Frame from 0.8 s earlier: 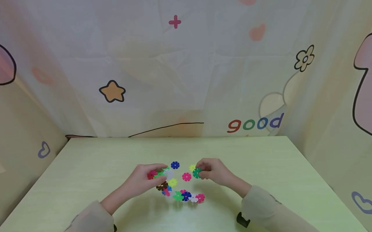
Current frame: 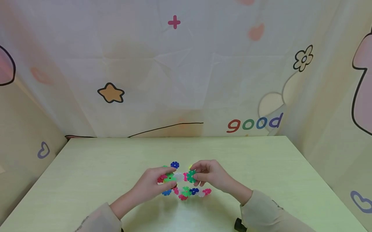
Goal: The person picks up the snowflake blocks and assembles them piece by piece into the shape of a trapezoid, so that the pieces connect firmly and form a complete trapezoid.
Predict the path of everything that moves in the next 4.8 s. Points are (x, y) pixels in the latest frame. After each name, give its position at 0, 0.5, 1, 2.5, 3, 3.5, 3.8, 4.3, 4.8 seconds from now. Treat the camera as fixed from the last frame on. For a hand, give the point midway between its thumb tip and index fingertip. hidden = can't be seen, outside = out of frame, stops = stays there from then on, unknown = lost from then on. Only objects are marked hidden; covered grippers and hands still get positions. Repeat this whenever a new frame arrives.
multicolored snowflake block assembly: (179, 189) (182, 189) (184, 190) (186, 196) (175, 195) (171, 194) stops
dark green snowflake block: (191, 177) (191, 178) (191, 181) (190, 185) (178, 180) (175, 179) stops
yellow snowflake block: (191, 167) (191, 167) (191, 167) (191, 167) (191, 167) (191, 167) (192, 167) (195, 171) (197, 173)
left hand: (181, 173) (184, 176) (184, 177) (191, 182) (180, 178) (176, 176) stops
right hand: (193, 171) (193, 172) (192, 173) (191, 175) (199, 165) (196, 163) (194, 164) (197, 168) (200, 170)

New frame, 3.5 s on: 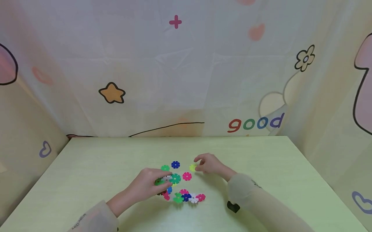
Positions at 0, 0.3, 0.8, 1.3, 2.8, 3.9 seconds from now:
multicolored snowflake block assembly: (172, 194) (172, 194) (172, 194) (172, 195) (174, 198) (176, 202)
dark green snowflake block: (176, 179) (175, 179) (174, 180) (175, 179) (178, 184) (180, 188)
yellow snowflake block: (193, 168) (193, 167) (196, 171) (198, 173) (186, 182) (186, 184)
left hand: (176, 176) (176, 176) (176, 176) (177, 177) (180, 180) (183, 184)
right hand: (196, 163) (194, 164) (198, 168) (200, 170) (190, 177) (190, 181)

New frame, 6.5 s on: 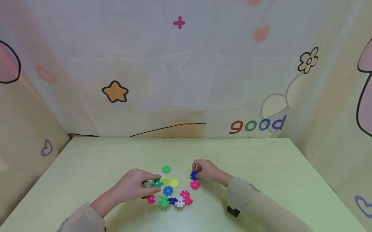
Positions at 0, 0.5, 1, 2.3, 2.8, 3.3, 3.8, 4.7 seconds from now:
multicolored snowflake block assembly: (158, 197) (160, 196) (164, 196) (171, 199) (172, 200) (175, 203) (168, 203) (155, 197)
dark green snowflake block: (157, 184) (160, 183) (165, 185) (172, 189) (172, 189) (172, 193) (166, 193) (152, 187)
yellow snowflake block: (166, 182) (169, 181) (173, 182) (180, 187) (180, 187) (180, 190) (174, 190) (161, 186)
dark blue snowflake block: (195, 175) (197, 176) (190, 180) (190, 185) (189, 185) (189, 188) (184, 189) (170, 186)
left hand: (167, 181) (169, 181) (174, 183) (180, 187) (180, 186) (184, 189) (178, 190) (166, 185)
right hand: (197, 170) (198, 170) (191, 174) (191, 178) (191, 178) (190, 180) (190, 179) (195, 180)

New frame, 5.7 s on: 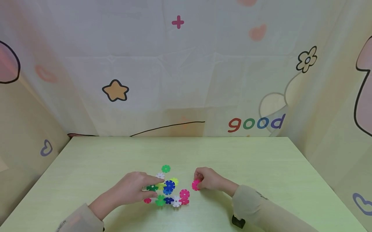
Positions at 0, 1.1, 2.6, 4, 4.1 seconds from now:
pink snowflake block: (196, 185) (187, 180) (183, 187) (175, 187) (172, 187)
right hand: (198, 180) (189, 175) (185, 182) (183, 179) (184, 177)

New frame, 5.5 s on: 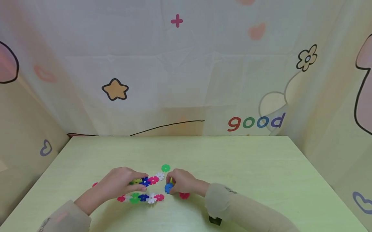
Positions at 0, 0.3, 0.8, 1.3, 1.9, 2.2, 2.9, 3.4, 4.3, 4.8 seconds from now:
multicolored snowflake block assembly: (131, 195) (134, 194) (143, 193) (150, 192) (152, 192) (153, 192) (152, 193) (159, 192) (139, 193) (121, 192)
yellow snowflake block: (137, 181) (139, 181) (149, 180) (155, 181) (157, 182) (157, 182) (156, 183) (150, 183) (139, 182) (122, 178)
dark blue snowflake block: (145, 182) (148, 182) (157, 181) (163, 181) (165, 182) (166, 182) (164, 182) (165, 183) (147, 179) (130, 175)
pink snowflake block: (153, 180) (156, 180) (165, 179) (172, 181) (174, 181) (174, 181) (172, 181) (172, 181) (155, 176) (138, 173)
light blue snowflake block: (169, 188) (175, 186) (184, 176) (184, 178) (182, 178) (183, 179) (180, 180) (181, 179) (163, 175) (147, 171)
left hand: (153, 179) (156, 179) (165, 179) (170, 180) (172, 181) (172, 180) (170, 180) (175, 180) (163, 175) (146, 171)
right hand: (172, 184) (178, 181) (186, 171) (186, 172) (185, 172) (185, 172) (183, 172) (184, 172) (179, 167) (167, 170)

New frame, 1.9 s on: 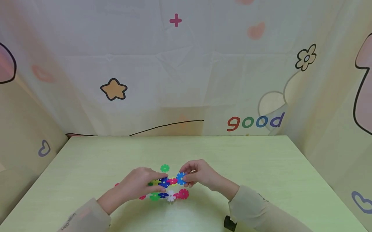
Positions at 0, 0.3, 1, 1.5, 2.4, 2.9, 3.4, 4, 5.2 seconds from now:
multicolored snowflake block assembly: (151, 193) (152, 192) (151, 193) (158, 193) (137, 193) (120, 192) (119, 192) (121, 192) (143, 198)
yellow snowflake block: (156, 182) (156, 183) (155, 183) (149, 183) (138, 182) (121, 178) (120, 179) (122, 180) (146, 186)
dark blue snowflake block: (164, 182) (165, 183) (163, 183) (164, 183) (146, 179) (129, 176) (128, 176) (130, 177) (154, 183)
pink snowflake block: (173, 181) (173, 181) (171, 181) (171, 181) (154, 176) (137, 173) (137, 174) (138, 175) (162, 181)
light blue snowflake block: (181, 179) (182, 179) (179, 180) (180, 180) (162, 175) (146, 172) (145, 172) (147, 173) (170, 180)
white snowflake block: (159, 176) (159, 176) (159, 176) (159, 176) (159, 176) (159, 176) (158, 177) (167, 178) (186, 176)
left hand: (171, 181) (171, 180) (169, 181) (174, 180) (162, 175) (145, 172) (144, 172) (146, 173) (167, 180)
right hand: (184, 172) (184, 172) (182, 173) (183, 172) (178, 168) (166, 170) (162, 172) (171, 175) (189, 171)

